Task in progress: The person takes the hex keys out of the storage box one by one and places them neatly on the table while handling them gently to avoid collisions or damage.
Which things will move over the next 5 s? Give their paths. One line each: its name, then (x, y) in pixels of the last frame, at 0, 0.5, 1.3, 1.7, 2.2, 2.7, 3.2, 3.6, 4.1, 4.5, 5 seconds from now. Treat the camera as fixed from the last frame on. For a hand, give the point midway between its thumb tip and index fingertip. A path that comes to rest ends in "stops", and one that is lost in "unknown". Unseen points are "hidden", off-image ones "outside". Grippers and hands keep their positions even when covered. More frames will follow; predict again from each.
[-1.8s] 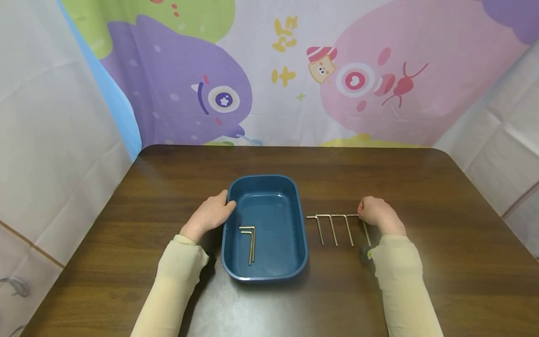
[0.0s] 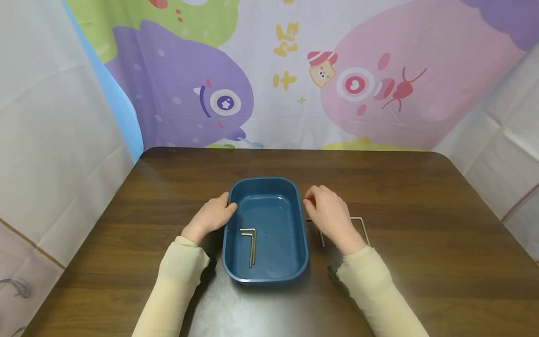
brass L-shaped hex key: (255, 240) (255, 240) (255, 240) (255, 236) (264, 233) (268, 236) (267, 237) (266, 238) (264, 239) (265, 236) (268, 222)
right hand: (302, 200) (275, 214) (258, 243) (257, 245) (265, 243) (274, 238) (275, 236) (276, 237) (274, 235) (275, 229) (280, 221)

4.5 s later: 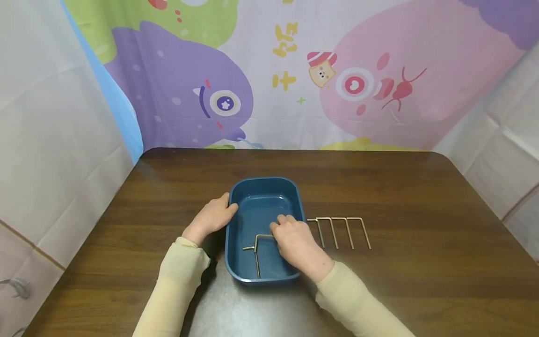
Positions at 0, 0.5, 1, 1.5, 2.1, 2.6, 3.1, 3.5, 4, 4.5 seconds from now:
brass L-shaped hex key: (265, 236) (267, 222) (282, 205) (300, 193) (318, 181) (327, 183) (346, 177) (354, 187) (365, 197) (369, 210)
right hand: (275, 230) (280, 221) (293, 209) (306, 204) (320, 191) (331, 188) (344, 183) (355, 195) (364, 210) (370, 219)

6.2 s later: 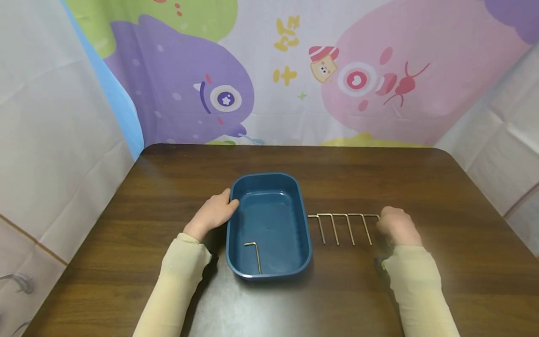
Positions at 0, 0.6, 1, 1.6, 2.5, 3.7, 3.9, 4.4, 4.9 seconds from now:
right hand: (377, 227) (370, 215) (349, 200) (322, 197) (268, 223) (257, 243) (255, 243) (259, 246) (264, 242)

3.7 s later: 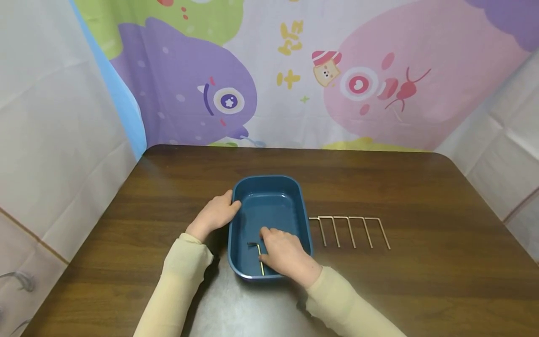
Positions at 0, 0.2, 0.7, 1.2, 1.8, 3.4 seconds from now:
brass L-shaped hex key: (259, 254) (260, 254) (261, 249) (265, 248) (274, 227) (357, 206)
right hand: (259, 244) (256, 244) (260, 248) (266, 243) (277, 226) (348, 197)

